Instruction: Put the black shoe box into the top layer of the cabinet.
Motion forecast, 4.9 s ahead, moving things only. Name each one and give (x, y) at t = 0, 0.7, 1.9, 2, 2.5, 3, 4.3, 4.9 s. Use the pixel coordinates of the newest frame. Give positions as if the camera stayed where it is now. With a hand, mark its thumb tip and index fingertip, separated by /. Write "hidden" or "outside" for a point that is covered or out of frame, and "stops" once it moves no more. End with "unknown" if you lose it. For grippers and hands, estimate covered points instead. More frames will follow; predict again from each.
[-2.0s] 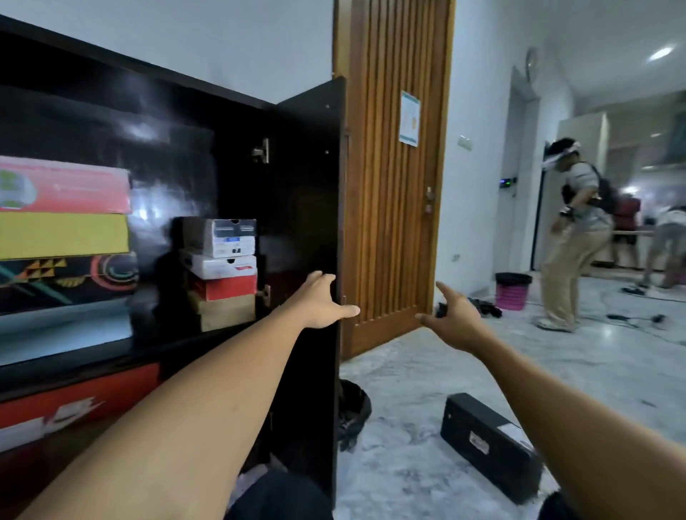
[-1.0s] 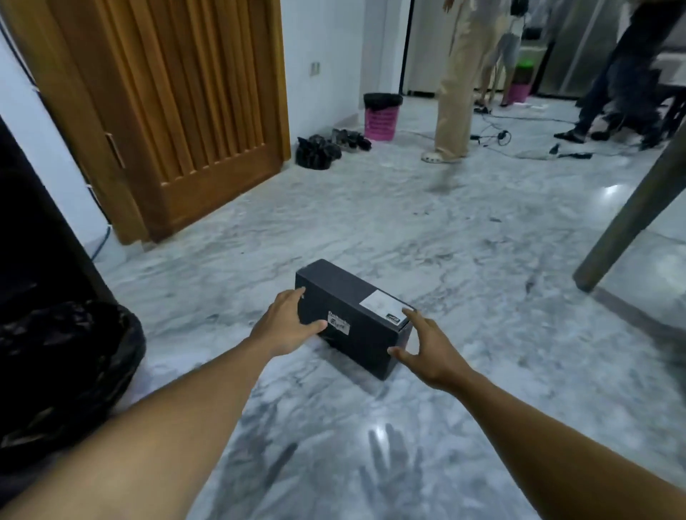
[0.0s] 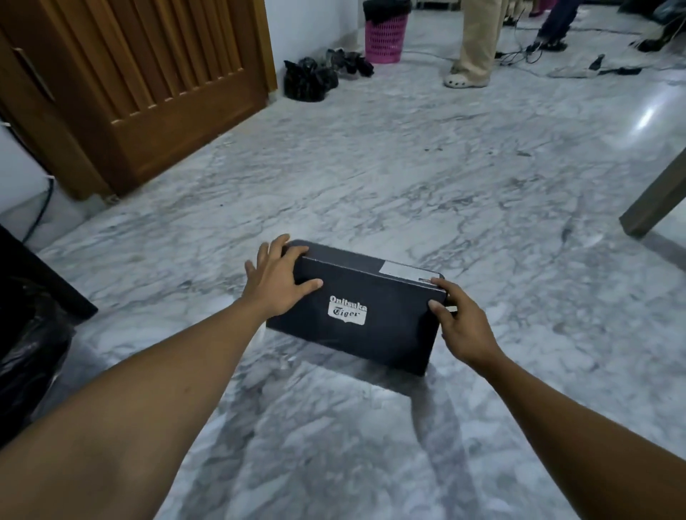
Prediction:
left hand: (320, 281)/(305, 248) (311, 328)/(285, 282) unknown
right hand: (433, 302)/(430, 281) (402, 344)/(420, 304) unknown

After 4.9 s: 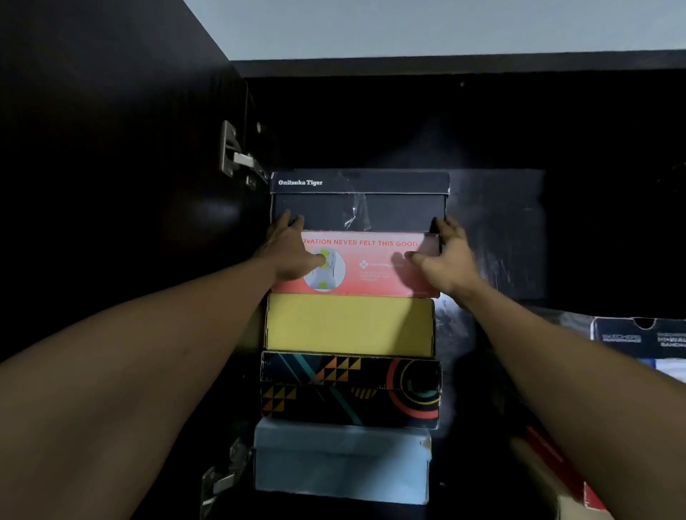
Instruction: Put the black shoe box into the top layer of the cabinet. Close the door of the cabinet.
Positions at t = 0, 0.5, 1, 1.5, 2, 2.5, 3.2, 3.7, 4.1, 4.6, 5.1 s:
black Onitsuka Tiger shoe box: (360, 202) (373, 212) stops
dark wooden cabinet door: (123, 241) (123, 241) (123, 241) (123, 241) (141, 420) (227, 406) (340, 384) (338, 374) (346, 382) stops
left hand: (325, 257)/(296, 213) (332, 277)/(294, 226) (344, 293)/(311, 223) unknown
right hand: (408, 255)/(438, 226) (411, 258)/(431, 222) (445, 250)/(480, 204) (328, 489)/(400, 277) unknown

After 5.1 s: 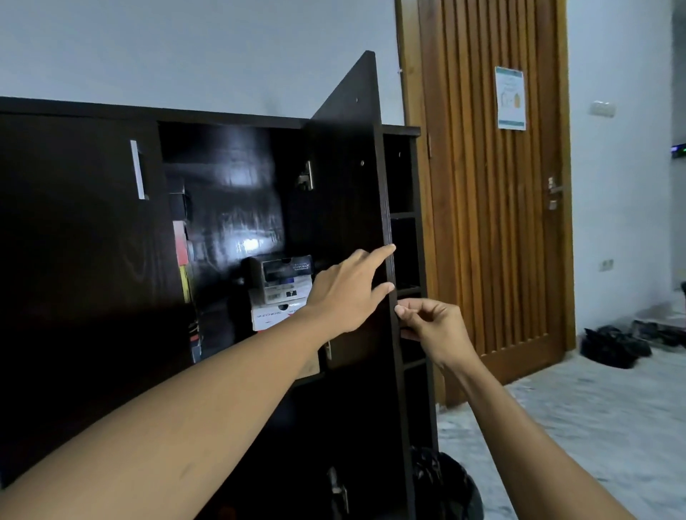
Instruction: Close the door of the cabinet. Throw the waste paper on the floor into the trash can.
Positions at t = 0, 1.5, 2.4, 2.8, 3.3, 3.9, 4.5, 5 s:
dark wooden cabinet door: (359, 311) (288, 286) outside stops
left hand: (391, 278)/(390, 236) (201, 349)/(189, 303) outside/(106, 514) outside outside outside outside outside
right hand: (399, 309)/(392, 310) (231, 376)/(239, 319) outside/(235, 472) outside outside outside outside outside

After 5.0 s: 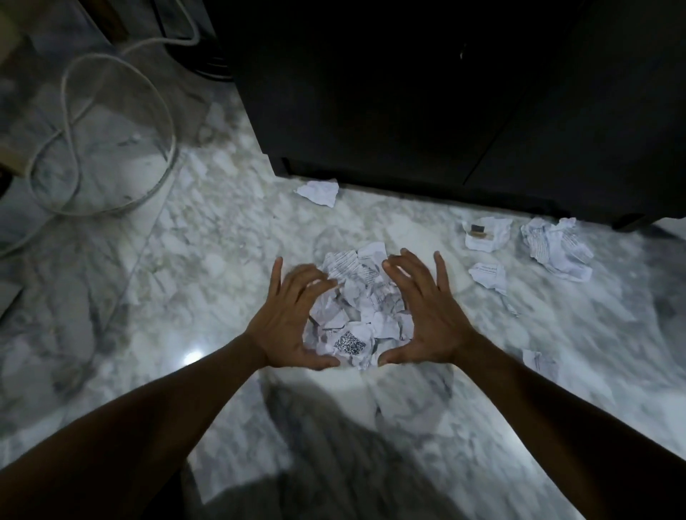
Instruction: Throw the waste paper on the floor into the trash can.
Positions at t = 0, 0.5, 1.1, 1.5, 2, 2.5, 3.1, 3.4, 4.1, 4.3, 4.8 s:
left hand: (343, 354)/(335, 281) (349, 234)/(330, 191) (364, 352)/(343, 287) (346, 328)/(341, 304) (351, 331)/(337, 292) (341, 327)/(338, 290) (345, 320)/(335, 289) (333, 315)/(326, 269) (337, 314)/(332, 314) (330, 316)/(336, 300) (340, 318)/(337, 300)
right hand: (374, 354)/(384, 259) (378, 338)/(389, 257) (373, 358)/(362, 268) (361, 359)/(362, 276) (353, 329)/(350, 280) (365, 313)/(367, 289) (354, 339)/(367, 284) (364, 308)/(369, 286) (356, 311)/(354, 284) (369, 295)/(352, 277) (354, 322)/(357, 292)

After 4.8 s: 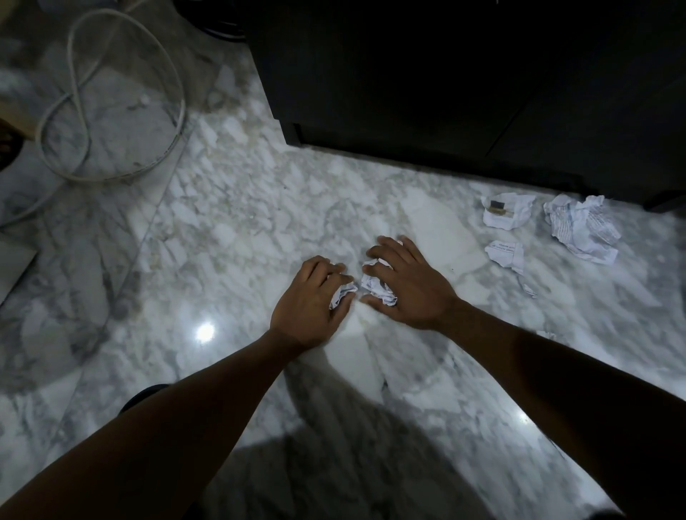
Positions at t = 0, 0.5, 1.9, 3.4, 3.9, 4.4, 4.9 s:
large bunch of white paper scraps: (362, 289) (361, 288) outside outside stops
small bunch of white paper scraps: (551, 231) (551, 231) (551, 231) (551, 231) (578, 250) (557, 270) (567, 285)
left hand: (349, 292)/(346, 275) (344, 287)/(341, 287) outside (521, 278)/(506, 243) (570, 264)/(580, 225) (534, 271)/(517, 254) (509, 267)/(518, 256)
right hand: (363, 297)/(367, 267) (376, 274)/(379, 274) outside (575, 456)/(660, 404) (534, 335)/(551, 303) (563, 315)/(620, 259) (583, 354)/(589, 270)

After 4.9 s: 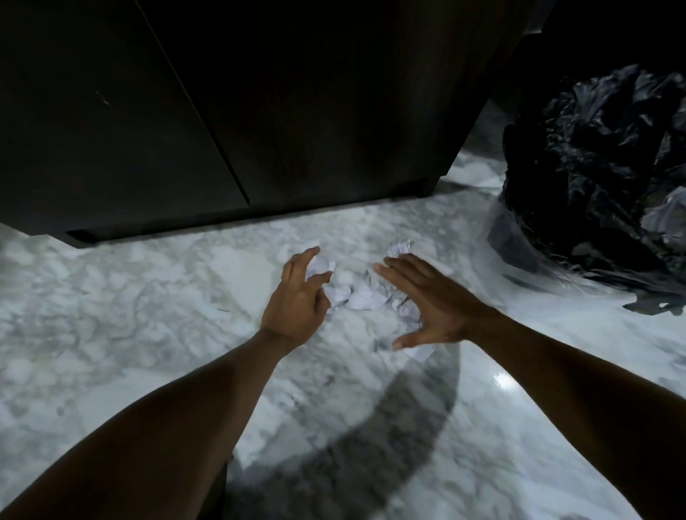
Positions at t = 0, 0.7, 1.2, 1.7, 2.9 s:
small bunch of white paper scraps: (362, 287) (363, 315) (367, 319) (370, 323) outside
left hand: (320, 288)/(329, 274) (341, 304)/(332, 297) (340, 302)/(340, 300) (352, 310)/(338, 316) outside
right hand: (390, 344)/(378, 267) (369, 328)/(382, 312) (392, 319)/(382, 306) (374, 316)/(400, 325) outside

